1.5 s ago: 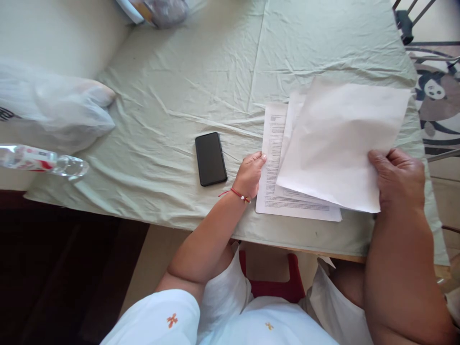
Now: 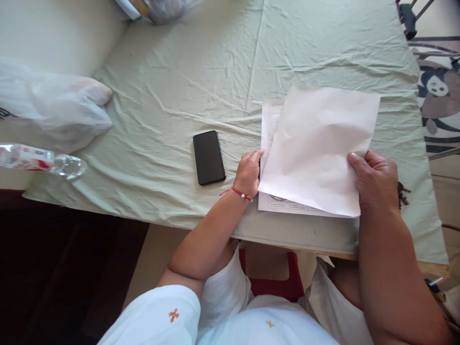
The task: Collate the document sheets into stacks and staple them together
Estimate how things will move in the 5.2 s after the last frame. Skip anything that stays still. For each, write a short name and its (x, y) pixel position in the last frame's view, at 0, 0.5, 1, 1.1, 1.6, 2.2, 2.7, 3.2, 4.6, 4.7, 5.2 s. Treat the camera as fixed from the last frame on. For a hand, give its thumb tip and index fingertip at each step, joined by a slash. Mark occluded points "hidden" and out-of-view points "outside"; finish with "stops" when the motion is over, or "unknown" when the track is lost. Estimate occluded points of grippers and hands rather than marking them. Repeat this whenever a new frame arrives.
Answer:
stack of white document sheets: (318, 151) (317, 154) (313, 157) (313, 157) (313, 157) (313, 157) (312, 157) (322, 153) (311, 156) stops
right hand: (347, 157)/(343, 154) (345, 159)/(342, 157) (340, 161)/(338, 160) (341, 162)/(338, 159) (340, 161)/(338, 160) (339, 161)/(337, 161) (338, 162)/(337, 164) (358, 155)/(359, 155) (346, 157)/(346, 163) (346, 157)/(347, 163) (342, 160)/(341, 168)

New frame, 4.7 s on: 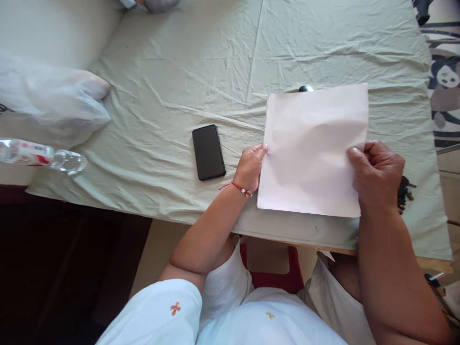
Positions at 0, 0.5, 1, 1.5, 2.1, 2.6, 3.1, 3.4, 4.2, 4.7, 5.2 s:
stack of white document sheets: (313, 150) (310, 150) (308, 151) (304, 151) (304, 148) (299, 148) (292, 134) (285, 139) (287, 140) stops
left hand: (269, 146)/(276, 151) (273, 144)/(277, 148) (271, 144)/(277, 149) (269, 145)/(275, 150) (272, 143)/(275, 150) (273, 138)/(273, 142) (263, 128)/(263, 129) (254, 130)/(255, 131) (256, 133)/(259, 133) (263, 130)/(258, 134) (267, 130)/(261, 135)
right hand: (350, 151)/(350, 157) (345, 154)/(344, 162) (343, 156)/(344, 156) (335, 159)/(345, 144) (290, 203)/(283, 202) (330, 161)/(339, 147) (339, 157)/(327, 149) (324, 169)/(314, 175) (334, 166)/(323, 162) (336, 169)/(325, 165) (337, 165)/(326, 161)

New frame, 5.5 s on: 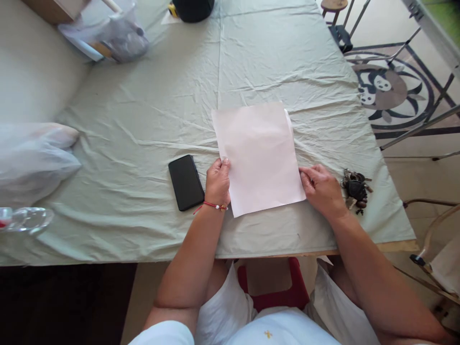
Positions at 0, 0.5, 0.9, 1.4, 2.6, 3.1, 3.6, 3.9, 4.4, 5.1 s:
stack of white document sheets: (259, 159) (260, 158) (271, 160) (281, 177) (281, 191) (287, 196) (285, 202) (287, 210) (289, 211) (287, 202)
left hand: (235, 156)/(233, 157) (235, 156)/(234, 157) (244, 159)/(244, 157) (243, 157)/(252, 161) (258, 166)/(257, 168) (261, 170)/(264, 171) (246, 159)/(251, 161) (242, 159)/(239, 149) (247, 163)/(246, 160) (247, 159)/(254, 161)
right hand: (303, 174)/(296, 169) (307, 171)/(299, 165) (311, 161)/(309, 151) (309, 165)/(302, 161) (309, 164)/(303, 165) (309, 168)/(306, 169) (303, 171)/(300, 176) (301, 176)/(300, 183) (302, 172)/(300, 180) (307, 166)/(303, 170)

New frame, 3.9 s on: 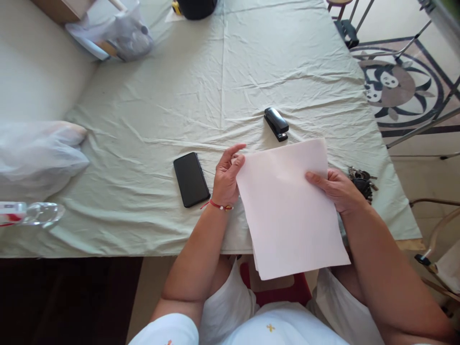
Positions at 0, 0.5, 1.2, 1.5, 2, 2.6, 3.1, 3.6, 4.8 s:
stack of white document sheets: (290, 207) (293, 208) (291, 200) (290, 200) (293, 201) (296, 216) (301, 227) (293, 221) (295, 223)
black stapler: (277, 124) (277, 124) (277, 124) (277, 124) (277, 124) (277, 124) (275, 129) (265, 143) (262, 142)
left hand: (246, 156)/(243, 147) (251, 160)/(251, 157) (251, 156)/(258, 158) (254, 158)/(258, 162) (253, 163)/(253, 172) (260, 169)/(258, 179) stops
right hand: (305, 174)/(304, 180) (306, 169)/(304, 177) (312, 164)/(307, 168) (312, 164)/(306, 170) (311, 166)/(308, 170) (306, 119)/(303, 121) (269, 121)/(277, 113) (260, 134)/(264, 128) (256, 134)/(250, 132)

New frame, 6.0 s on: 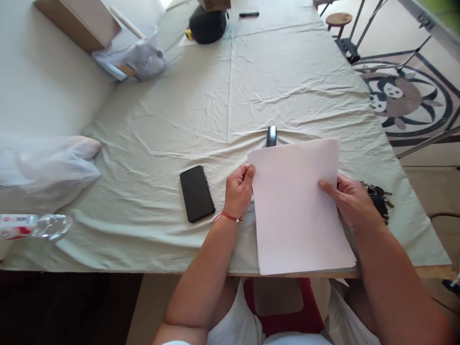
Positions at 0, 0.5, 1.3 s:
stack of white document sheets: (300, 206) (298, 193) (289, 179)
left hand: (255, 166)/(254, 177) (256, 165)/(252, 168) (266, 169)/(267, 172)
right hand: (323, 179)/(318, 174) (323, 172)/(320, 172) (321, 182)/(327, 187)

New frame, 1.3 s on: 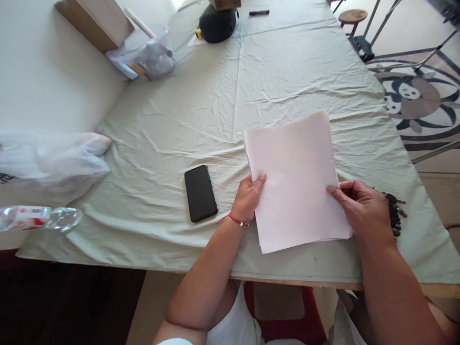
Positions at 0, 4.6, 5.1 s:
right hand: (328, 187)/(335, 192) (260, 291)/(243, 280) (272, 266)/(259, 260)

